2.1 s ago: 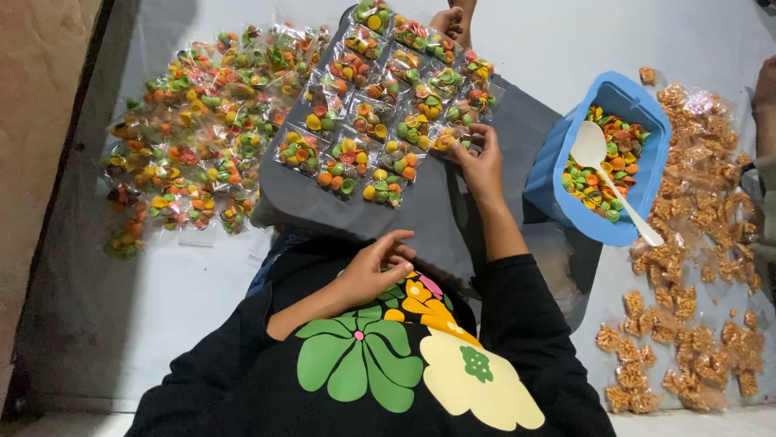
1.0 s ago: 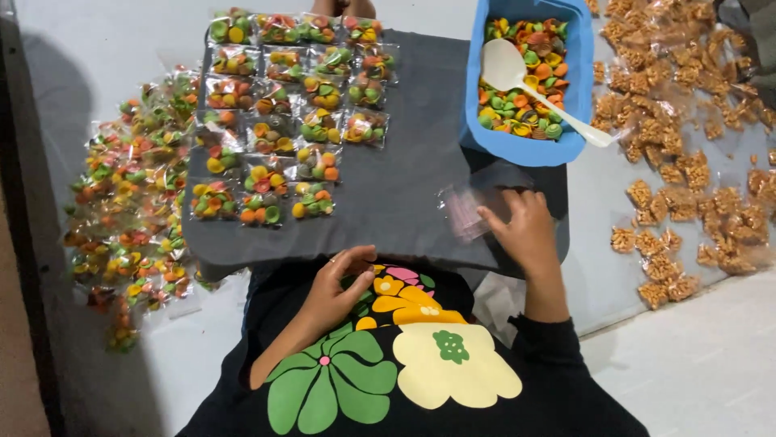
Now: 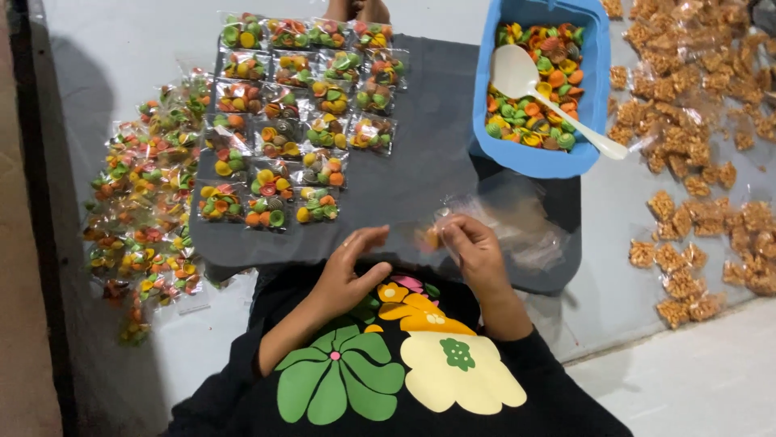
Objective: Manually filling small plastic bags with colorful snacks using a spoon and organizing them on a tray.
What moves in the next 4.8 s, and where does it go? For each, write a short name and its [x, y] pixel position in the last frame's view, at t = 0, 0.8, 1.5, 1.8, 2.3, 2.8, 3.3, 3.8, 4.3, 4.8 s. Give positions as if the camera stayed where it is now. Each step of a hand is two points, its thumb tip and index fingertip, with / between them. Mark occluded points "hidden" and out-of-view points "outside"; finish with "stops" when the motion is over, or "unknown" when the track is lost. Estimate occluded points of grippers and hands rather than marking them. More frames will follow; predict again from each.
small clear plastic bag: [421, 235] [399, 217] [393, 227] [396, 226] [392, 253] [398, 219] [395, 226] [400, 227] [410, 223] [409, 225]
left hand: [390, 264]/[389, 229] [394, 213]/[395, 213] [395, 218]/[385, 219] [399, 222]/[388, 222] [386, 242]/[405, 217] [389, 220]/[391, 196] [396, 230]/[398, 200] [397, 232]/[401, 203] [393, 227]/[389, 222] [394, 225]/[383, 224]
right hand: [448, 225]/[440, 237] [412, 221]/[408, 208] [409, 224]/[413, 199] [415, 224]/[440, 189] [425, 236]/[425, 237] [469, 200]/[472, 181] [406, 219]/[407, 199] [408, 218]/[410, 214] [438, 214]/[441, 219] [431, 228]/[431, 220]

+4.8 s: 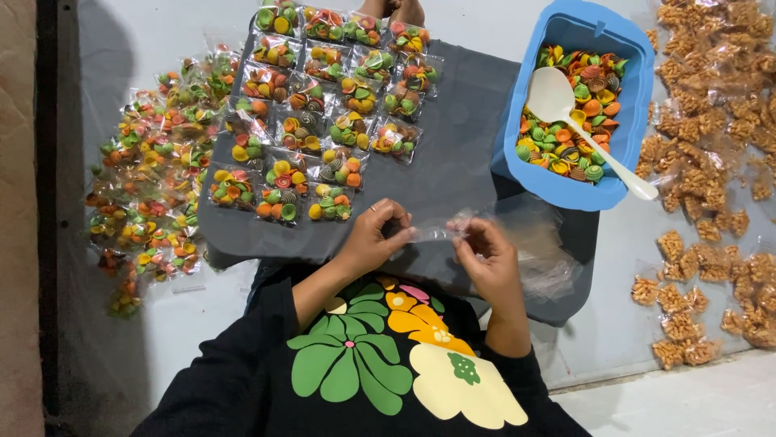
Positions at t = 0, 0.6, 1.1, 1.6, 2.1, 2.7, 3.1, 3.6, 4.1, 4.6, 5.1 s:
white plastic spoon: [576, 127] [576, 127] [576, 127] [576, 127] [572, 122] [591, 88] [615, 128] [608, 128] [602, 100] [603, 103] [631, 119]
small clear plastic bag: [432, 232] [435, 230] [436, 233] [423, 227] [406, 210] stops
left hand: [416, 230]/[405, 228] [424, 246]/[419, 226] [422, 246]/[426, 218] [404, 219]/[437, 223] [386, 202]/[423, 209] stops
right hand: [454, 238]/[456, 230] [452, 245]/[455, 213] [444, 255]/[446, 224] [493, 236]/[504, 203] [626, 171]/[636, 165] [656, 74]/[639, 79] [728, 104]/[683, 107] [716, 123]/[676, 123] [693, 66]/[655, 76] [709, 66]/[666, 77] [761, 115]/[718, 110]

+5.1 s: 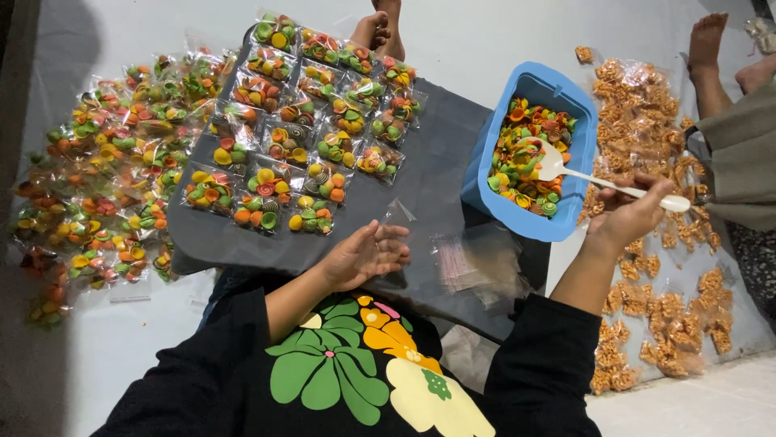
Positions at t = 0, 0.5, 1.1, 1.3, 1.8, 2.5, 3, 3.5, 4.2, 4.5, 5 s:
white plastic spoon: [580, 175] [583, 175] [515, 215] [493, 224] [487, 226] [477, 228] [476, 239] [476, 242] [475, 244] [560, 174] [470, 197]
small clear plastic bag: [390, 229] [391, 229] [396, 234] [396, 236] [397, 239] [398, 240] [395, 248] [394, 251] [388, 255] [382, 248] [382, 265]
left hand: [373, 222]/[405, 232] [373, 220]/[404, 232] [378, 228]/[410, 232] [387, 241]/[409, 232] [392, 243]/[410, 225] [390, 244]/[406, 224] [388, 241]/[405, 223] [390, 247]/[406, 226] [386, 246]/[404, 225] [367, 236]/[403, 219] [358, 233]/[411, 245]
right hand: [675, 183]/[645, 176] [674, 195]/[648, 186] [612, 221]/[584, 213] [592, 229]/[565, 220] [585, 232]/[556, 225] [572, 250]/[543, 237] [576, 263]/[542, 247] [578, 257]/[542, 243] [573, 277]/[540, 256] [506, 299]/[496, 295] [426, 253]/[419, 244]

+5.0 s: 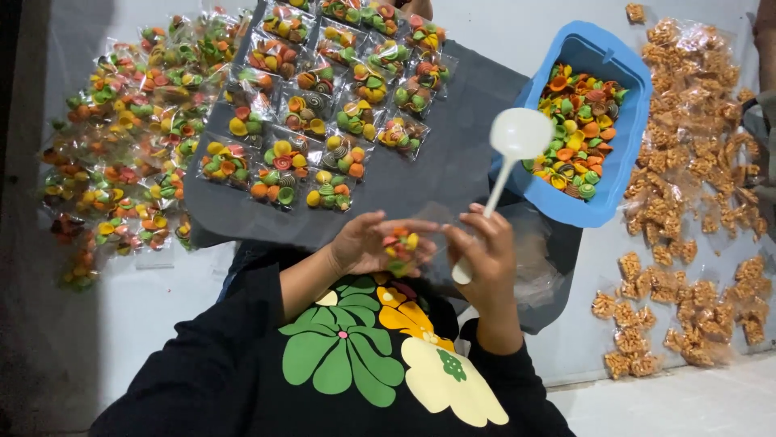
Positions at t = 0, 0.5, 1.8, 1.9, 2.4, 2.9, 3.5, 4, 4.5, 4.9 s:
white plastic spoon: [502, 178] [557, 185] [600, 154] [600, 155] [618, 163] [606, 170] [614, 194] [589, 205] [602, 193] [588, 177]
small clear plastic bag: [403, 245] [412, 228] [419, 234] [419, 234] [421, 231] stops
left hand: [379, 211]/[434, 225] [405, 235]/[415, 211] [402, 226]/[420, 213] [403, 226]/[421, 213] [405, 229]/[426, 211] [409, 233]/[427, 208] [409, 228]/[426, 207] stops
right hand: [451, 237]/[444, 227] [508, 251]/[509, 242] [660, 150]/[637, 143] [666, 153]/[649, 151] [700, 187]/[687, 172] [683, 194]/[669, 182] [699, 227]/[686, 206] [678, 240]/[664, 224] [667, 232]/[656, 219] [639, 216]/[631, 203]

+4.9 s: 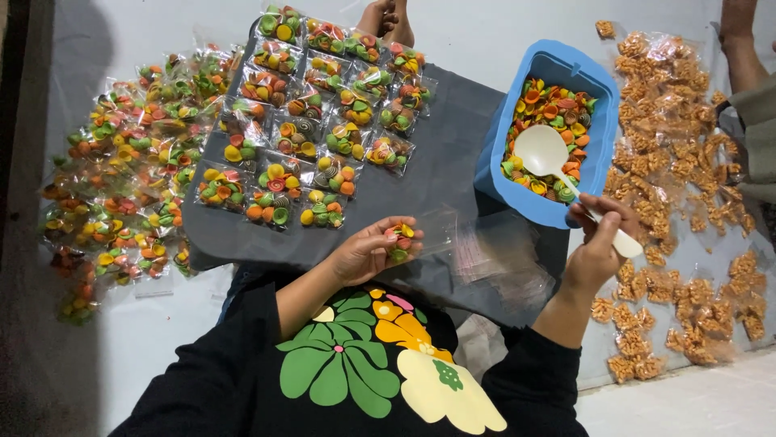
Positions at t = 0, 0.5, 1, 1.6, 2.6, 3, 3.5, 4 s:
white plastic spoon: [564, 180] [562, 186] [570, 201] [572, 198] [567, 194] [569, 198] [587, 203] [555, 247]
right hand: [614, 213]/[606, 201] [620, 219]/[608, 205] [641, 233]/[626, 216] [651, 234]/[631, 218] [642, 229]/[626, 214] [651, 228]/[631, 213] [662, 232]/[642, 218] [641, 283]/[615, 261]

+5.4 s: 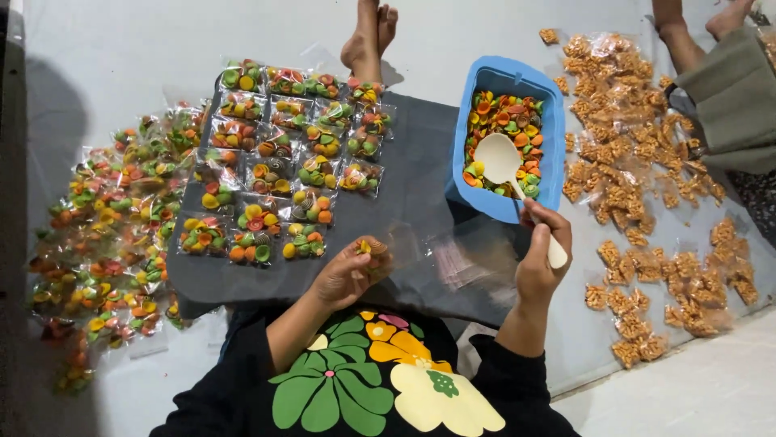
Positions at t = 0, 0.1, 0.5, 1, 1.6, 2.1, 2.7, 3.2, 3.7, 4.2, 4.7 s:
white plastic spoon: [515, 186] [515, 188] [518, 195] [519, 199] [530, 200] [513, 239] [481, 262] [482, 255] [524, 203] [524, 187] [495, 96]
small clear plastic bag: [376, 251] [377, 251] [383, 252] [382, 254] [382, 253] [382, 253] [380, 252] [384, 248] [377, 248] [371, 244] [363, 243]
left hand: [366, 254]/[373, 240] [367, 254]/[373, 239] [367, 251]/[378, 237] [367, 250]/[381, 236] [366, 248]/[381, 236] [368, 254]/[383, 237] [371, 256]/[382, 237] [371, 256]/[384, 232] [370, 252]/[379, 228] [360, 246]/[370, 223] [347, 247]/[355, 235]
right hand: [544, 222]/[533, 210] [547, 224]/[536, 210] [554, 223]/[538, 214] [575, 227]/[559, 219] [584, 231]/[569, 222] [603, 287]/[577, 260] [555, 293]/[532, 275] [560, 297]/[540, 277] [541, 226]/[542, 214] [545, 217]/[592, 206] [463, 263]/[465, 252]

